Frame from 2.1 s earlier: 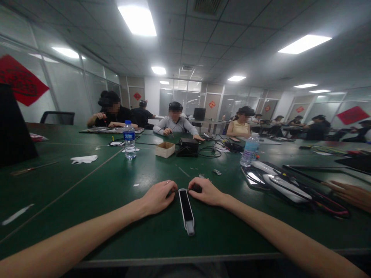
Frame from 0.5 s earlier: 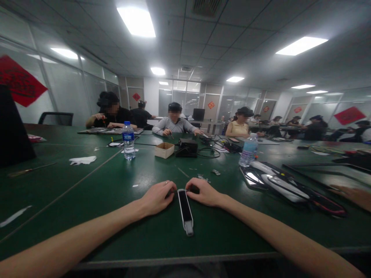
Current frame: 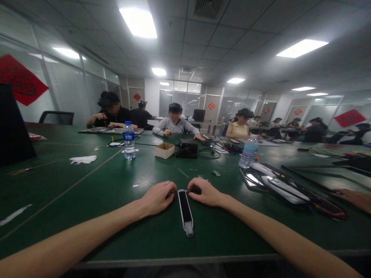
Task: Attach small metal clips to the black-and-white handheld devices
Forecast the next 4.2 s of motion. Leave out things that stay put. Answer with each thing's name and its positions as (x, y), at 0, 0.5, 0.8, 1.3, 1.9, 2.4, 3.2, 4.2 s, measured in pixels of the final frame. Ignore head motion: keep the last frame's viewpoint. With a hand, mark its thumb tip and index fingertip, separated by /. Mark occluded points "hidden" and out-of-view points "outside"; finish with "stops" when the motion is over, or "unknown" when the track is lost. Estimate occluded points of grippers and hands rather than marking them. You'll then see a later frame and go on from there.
right hand: (190, 195)/(189, 191) (190, 195)/(189, 190) (188, 195)/(188, 192) (202, 166)/(201, 163) (201, 168)/(199, 166) (180, 187)/(181, 187) (192, 190)/(192, 189) (191, 194)/(192, 195)

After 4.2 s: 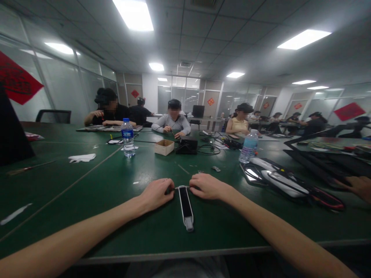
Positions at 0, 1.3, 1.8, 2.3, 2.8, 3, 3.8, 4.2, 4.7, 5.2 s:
right hand: (191, 189)/(192, 191) (203, 175)/(199, 171) (204, 173)/(201, 169) (200, 181)/(200, 181) (200, 182)/(200, 184) (202, 183)/(200, 183) (205, 186)/(204, 187) (204, 189)/(205, 190) (192, 183)/(190, 183) (182, 190)/(181, 192)

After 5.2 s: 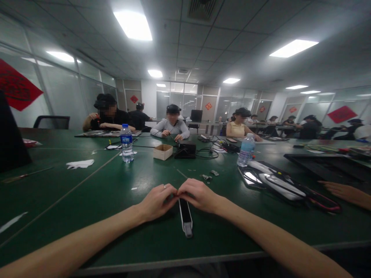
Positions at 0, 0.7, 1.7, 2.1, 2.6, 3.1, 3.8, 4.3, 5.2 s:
small metal clip: (205, 177) (205, 177) (205, 177) (205, 177) (205, 177) (205, 177) (205, 178) (205, 178) (177, 191)
left hand: (175, 198)/(177, 198) (177, 201)/(179, 202) (171, 197)/(174, 195) (172, 197)/(175, 194) (173, 197)/(175, 194) (173, 197)/(175, 195) (174, 197)/(176, 195) (174, 198)/(176, 191) (175, 190)/(173, 188)
right hand: (180, 196)/(178, 197) (180, 198)/(181, 193) (190, 195)/(189, 195) (189, 195)/(188, 196) (189, 196)/(188, 196) (189, 196)/(187, 196) (193, 186)/(193, 186) (210, 178)/(209, 178) (182, 190)/(180, 191)

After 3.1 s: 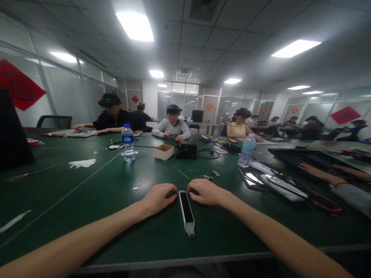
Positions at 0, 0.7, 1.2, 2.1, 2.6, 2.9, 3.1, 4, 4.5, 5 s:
small metal clip: (206, 177) (207, 177) (207, 177) (179, 188) (170, 193) (171, 194) (172, 195) (173, 198) hidden hidden
small metal clip: (216, 173) (216, 173) (216, 173) (216, 173) (216, 173) (216, 173) (216, 173) (216, 172) (203, 170) (191, 184)
left hand: (175, 196)/(177, 194) (176, 196)/(178, 194) (176, 197)/(178, 190) (177, 188)/(175, 187) (171, 184)/(173, 188) (172, 186)/(173, 189) (173, 188)/(173, 190) (173, 191)/(173, 194) (173, 194)/(173, 194) (172, 196)/(173, 196)
right hand: (191, 194)/(189, 195) (194, 185)/(194, 185) (211, 178)/(210, 178) (185, 189)/(182, 189) (193, 192)/(193, 191) (192, 194)/(191, 194) (192, 195)/(191, 195) (215, 172)/(216, 172) (203, 175)/(205, 176) (195, 190)/(194, 189)

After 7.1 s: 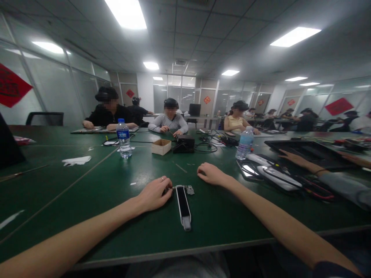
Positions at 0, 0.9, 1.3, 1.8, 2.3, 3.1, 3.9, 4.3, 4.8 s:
left hand: (172, 190)/(171, 190) (177, 193)/(178, 192) (178, 195)/(180, 195) (177, 195)/(178, 193) (171, 190)/(174, 189) stops
right hand: (199, 175)/(199, 176) (180, 192)/(181, 190) (180, 194)/(183, 190) (182, 190)/(185, 186) (203, 168)/(204, 169) (189, 186)/(186, 185) (190, 188)/(188, 188) stops

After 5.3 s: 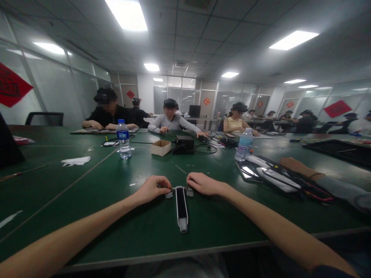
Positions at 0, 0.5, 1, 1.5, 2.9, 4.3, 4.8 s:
right hand: (188, 183)/(188, 186) (186, 186)/(186, 189) (188, 188)/(186, 188) (188, 190)/(187, 189) (185, 190)/(184, 188) (209, 172)/(208, 170) (209, 174)/(207, 174)

